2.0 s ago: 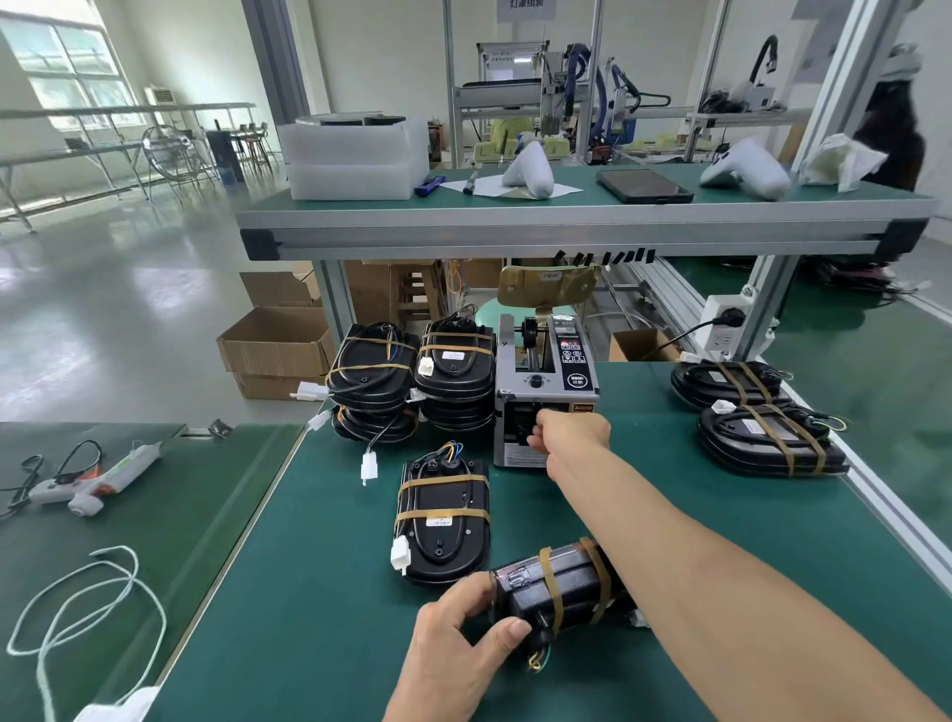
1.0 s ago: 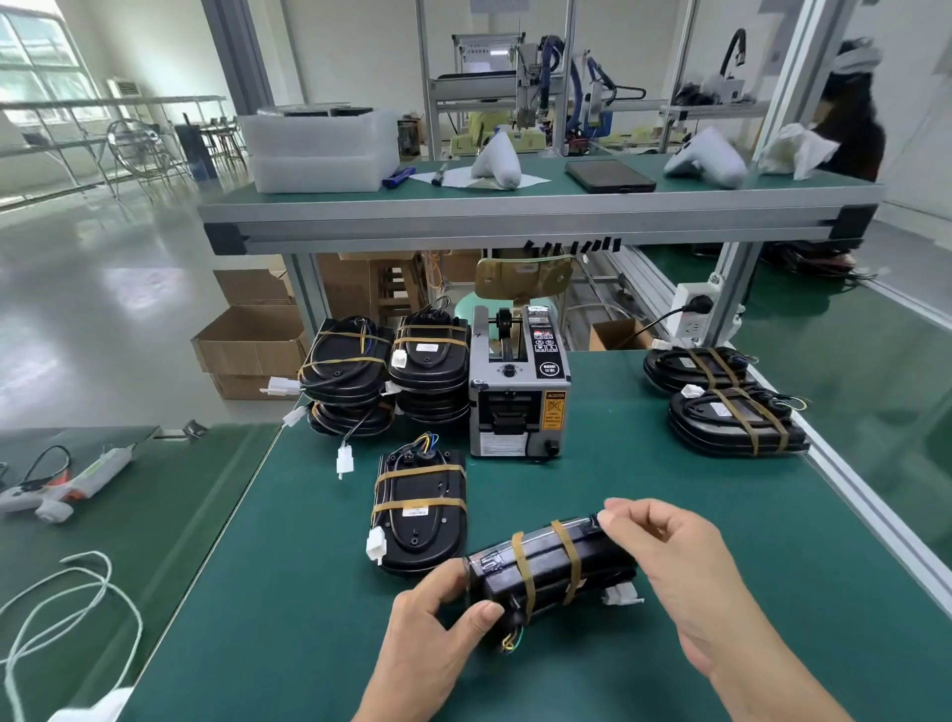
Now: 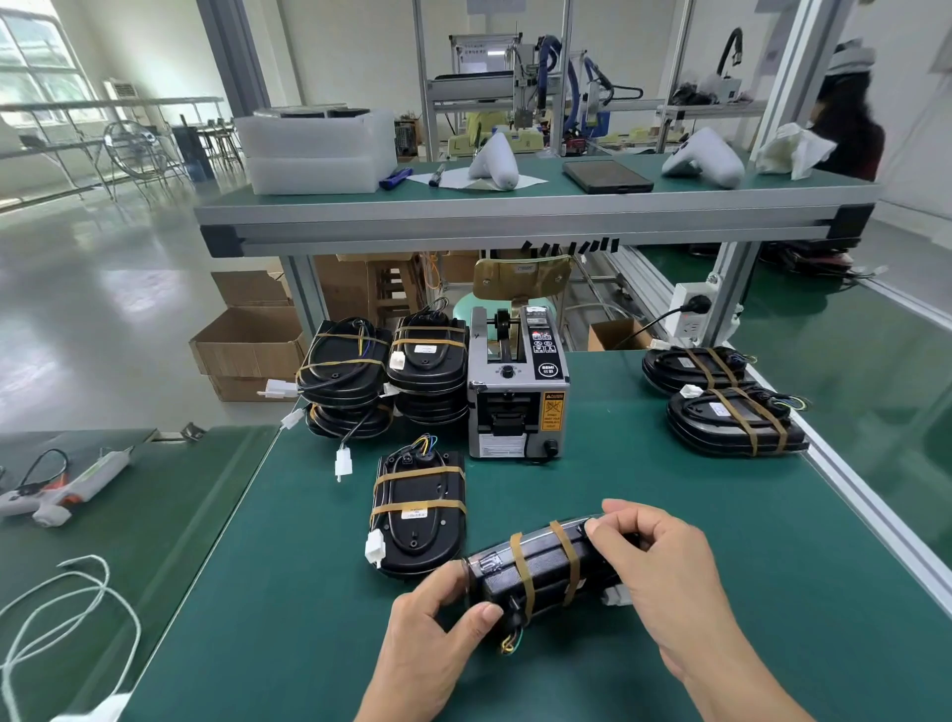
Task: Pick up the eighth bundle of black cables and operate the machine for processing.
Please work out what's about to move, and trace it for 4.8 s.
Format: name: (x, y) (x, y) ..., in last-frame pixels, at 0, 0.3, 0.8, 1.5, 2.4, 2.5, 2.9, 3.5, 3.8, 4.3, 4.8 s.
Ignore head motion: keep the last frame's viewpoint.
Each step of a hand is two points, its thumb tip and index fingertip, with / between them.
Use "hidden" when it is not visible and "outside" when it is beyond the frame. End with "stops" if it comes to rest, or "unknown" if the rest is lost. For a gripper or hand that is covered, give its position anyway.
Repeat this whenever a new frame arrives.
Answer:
small piece of black tape: hidden hidden hidden hidden hidden hidden hidden hidden (527, 432) (597, 494) (561, 438)
right hand: (588, 528)/(591, 533) (587, 529)/(587, 525) (587, 527)/(593, 548) (598, 516)/(603, 530) (556, 427)/(544, 433) (543, 419)/(529, 424) (521, 421)/(517, 417) (510, 411)/(525, 417) (530, 433)/(531, 439) (621, 504)/(595, 506) (566, 460)/(573, 439)

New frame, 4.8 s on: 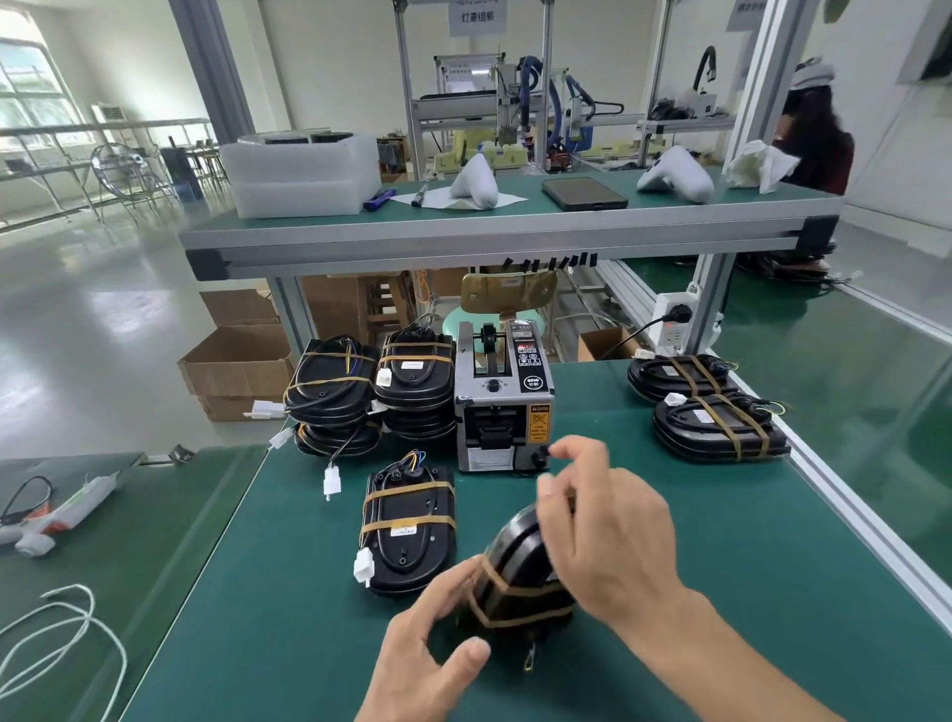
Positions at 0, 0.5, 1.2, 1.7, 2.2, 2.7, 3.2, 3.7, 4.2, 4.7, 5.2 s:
black oval unit with cable and tan bands: (524, 573) (513, 583) stops
small piece of black tape: (543, 451) (560, 468) (526, 525) hidden hidden hidden hidden hidden hidden hidden hidden
left hand: (495, 627)/(483, 557) (508, 634)/(491, 599) (507, 641)/(490, 601) stops
right hand: (548, 473)/(555, 452) (564, 471)/(560, 480) (533, 523)/(531, 534) (530, 523)/(530, 526) (526, 525)/(528, 521) (525, 526)/(527, 522) (524, 524)/(529, 519) (524, 519)/(532, 518) (528, 524)/(535, 525) (529, 515)/(537, 532) (517, 518)/(528, 529)

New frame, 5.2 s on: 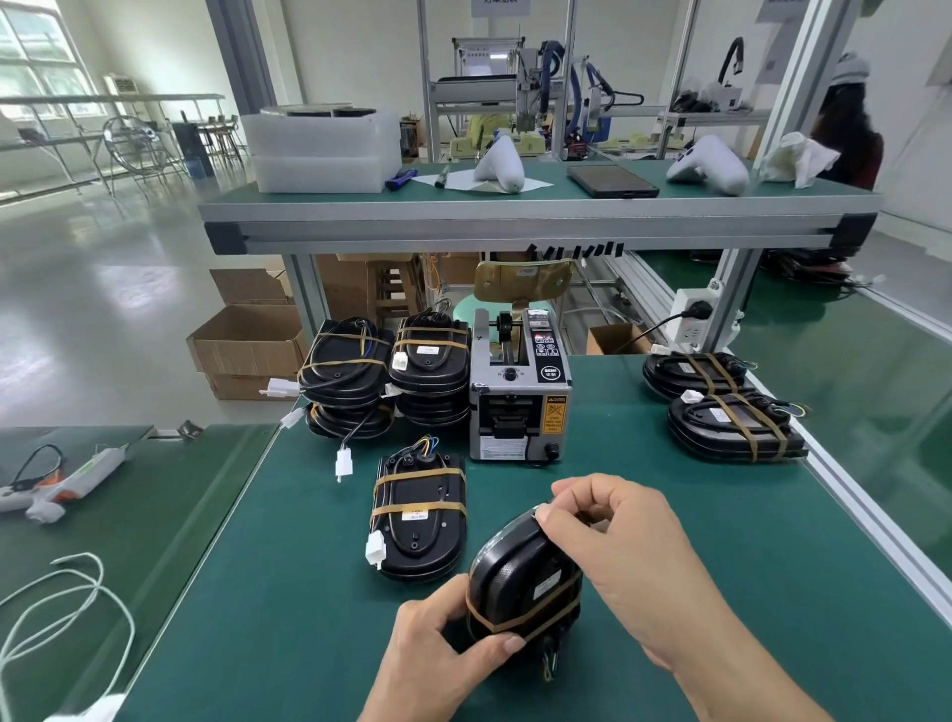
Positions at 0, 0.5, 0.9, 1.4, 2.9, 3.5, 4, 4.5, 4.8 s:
left hand: (520, 632)/(499, 587) (520, 629)/(502, 587) (517, 628)/(499, 581) (518, 630)/(497, 585) (525, 632)/(510, 577) (525, 636)/(508, 570) (519, 631)/(500, 562) (520, 622)/(506, 569) (527, 632)/(509, 556)
right hand: (536, 508)/(548, 520) (544, 506)/(555, 527) (534, 510)/(545, 521) (533, 515)/(545, 518) (563, 444)/(550, 457) (518, 418)/(515, 418) (512, 415)/(518, 418) (547, 457)/(534, 472) (563, 481)/(546, 474)

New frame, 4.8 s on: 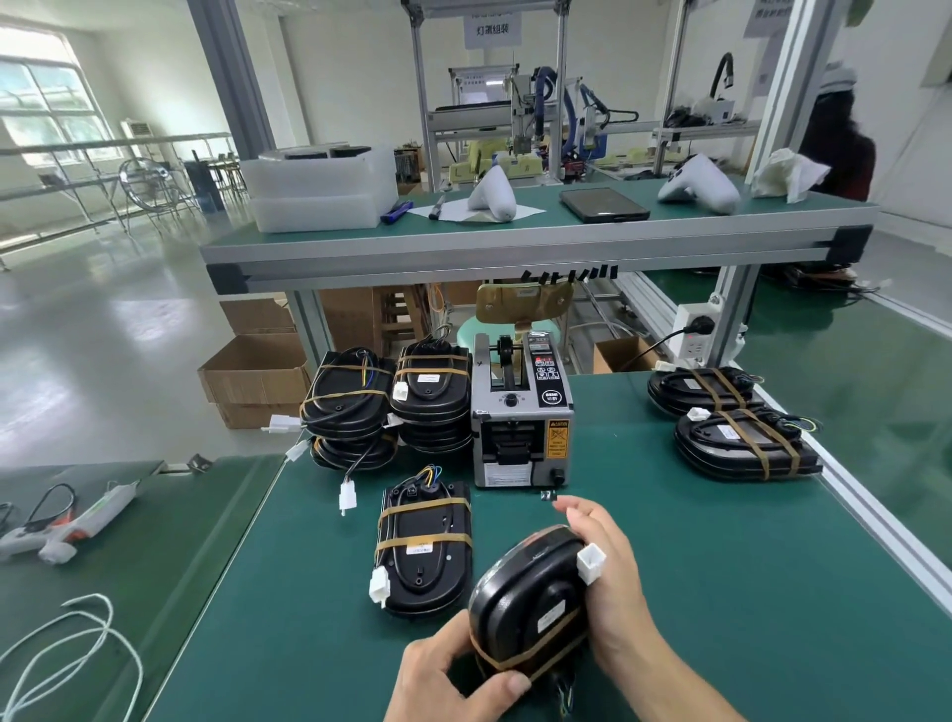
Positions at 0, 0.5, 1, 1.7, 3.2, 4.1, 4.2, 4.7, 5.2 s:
black oval unit with cable and tan bands: (530, 606) (560, 617) (556, 620) (550, 625) (547, 624) (546, 624) (562, 628) (563, 622) (567, 622)
small piece of black tape: (547, 496) (512, 508) (568, 560) hidden hidden hidden hidden hidden hidden
left hand: (534, 673)/(513, 591) (523, 664)/(507, 581) (521, 669)/(514, 607) stops
right hand: (565, 512)/(548, 504) (514, 548)/(517, 509) (583, 561)/(574, 575) (545, 578)/(541, 588) (545, 585)/(567, 584) (545, 560)/(562, 579) (538, 527)/(559, 556) (523, 448)/(521, 445) (521, 431)/(526, 439)

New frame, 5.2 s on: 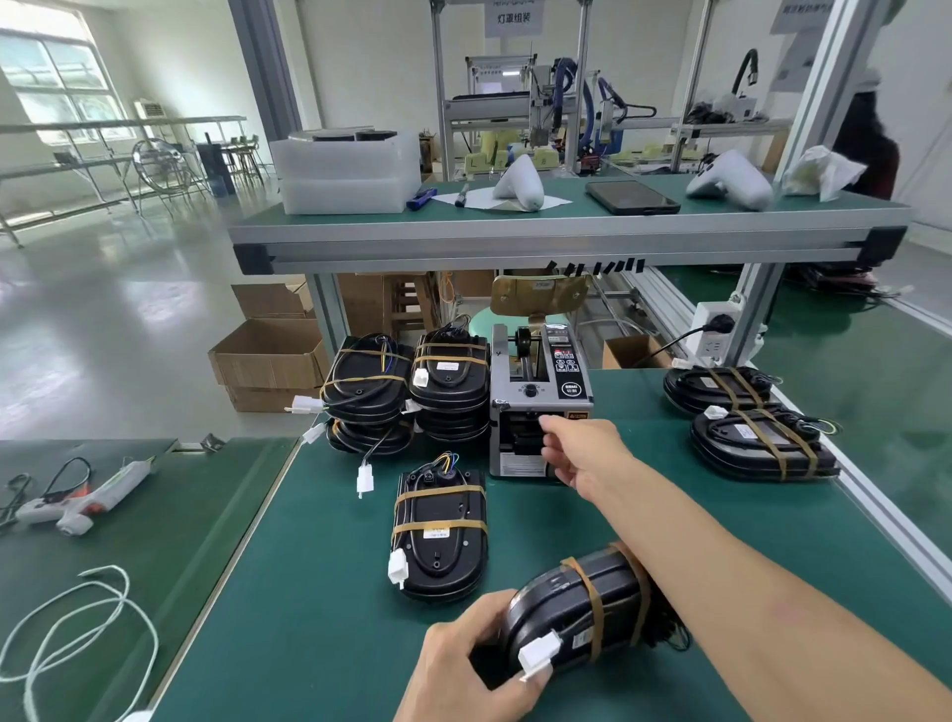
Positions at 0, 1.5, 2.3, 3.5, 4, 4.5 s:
black oval unit with cable and tan bands: (586, 610) (589, 608) (587, 603) (588, 604) (586, 601) (589, 582)
left hand: (542, 662)/(537, 594) (536, 669)/(537, 597) (534, 660)/(531, 589) (534, 667)/(535, 594) (535, 670)/(534, 595) (546, 671)/(514, 568)
right hand: (540, 422)/(544, 429) (646, 536)/(669, 557) (650, 536)/(665, 543) (659, 543)/(633, 531) (649, 536)/(620, 551) (562, 514)/(588, 522)

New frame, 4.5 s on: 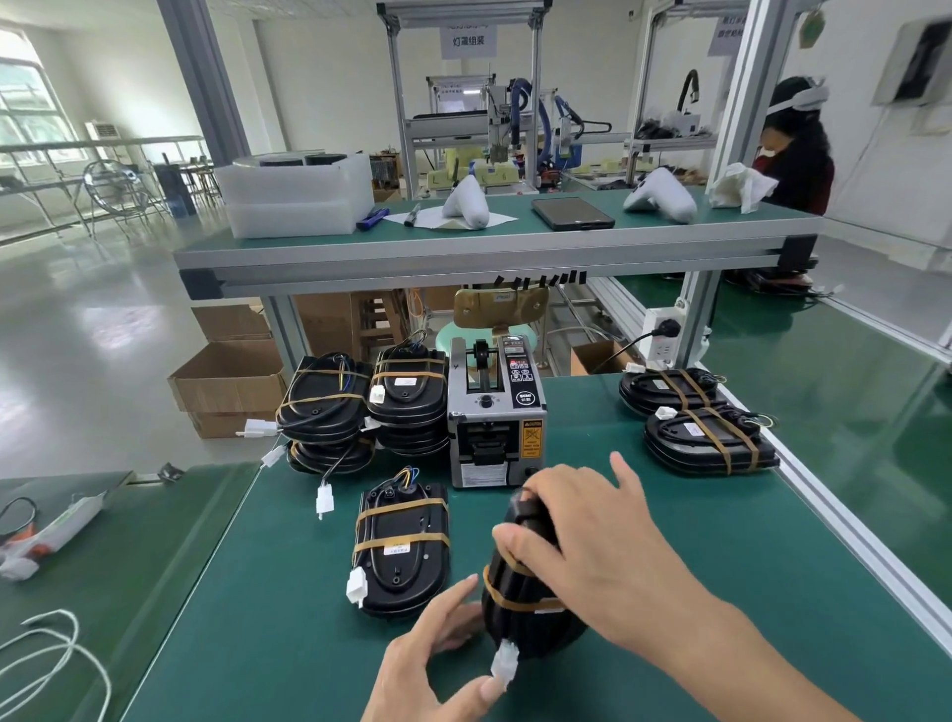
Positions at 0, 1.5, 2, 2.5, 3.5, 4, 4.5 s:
black oval unit with cable and tan bands: (533, 584) (525, 597) (527, 597) (506, 592) stops
left hand: (501, 676)/(472, 578) (500, 643)/(474, 569) (498, 642)/(470, 567) (497, 648)/(462, 561) (491, 647)/(475, 579) stops
right hand: (504, 520)/(533, 525) (505, 444)/(496, 440) (493, 439)/(493, 441) (492, 443)/(494, 446) (510, 530)/(517, 542) (509, 529)/(516, 536) (511, 530)/(516, 534)

